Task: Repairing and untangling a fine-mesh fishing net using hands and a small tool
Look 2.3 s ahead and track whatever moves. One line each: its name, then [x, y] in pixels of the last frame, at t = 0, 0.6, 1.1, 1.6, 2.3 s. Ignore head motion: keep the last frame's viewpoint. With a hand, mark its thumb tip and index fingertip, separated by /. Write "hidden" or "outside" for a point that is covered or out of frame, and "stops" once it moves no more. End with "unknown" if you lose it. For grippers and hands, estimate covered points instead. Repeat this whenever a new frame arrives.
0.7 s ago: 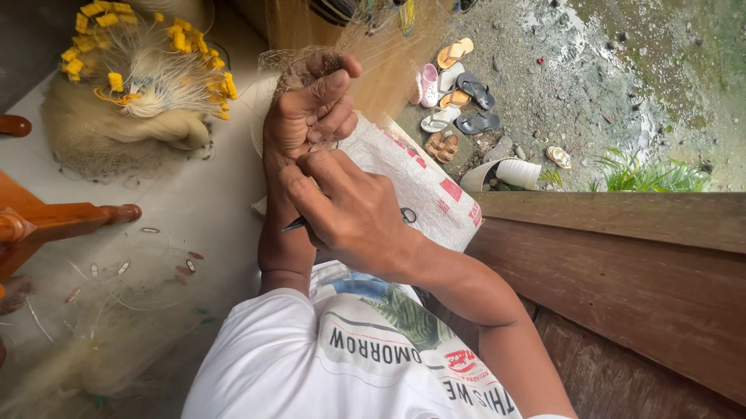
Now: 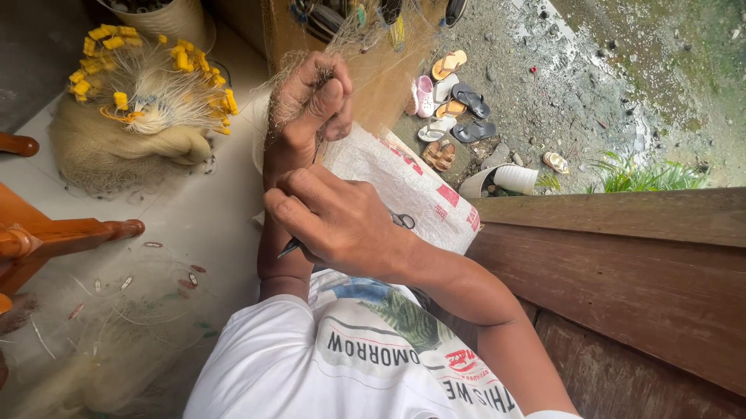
fine-mesh fishing net: [298, 84] [290, 85] [287, 93] [281, 87] [273, 78]
small dark metal tool: [290, 247] [285, 233] [279, 226] [270, 215] [457, 82]
left hand: [340, 87]/[346, 92] [339, 87]/[345, 83] [357, 101]/[346, 89] [339, 92]/[333, 85] [321, 73]/[325, 77]
right hand: [297, 196]/[276, 200] [299, 186]/[272, 188] [284, 182]/[261, 180] [266, 166]/[249, 161] [454, 94]/[448, 69]

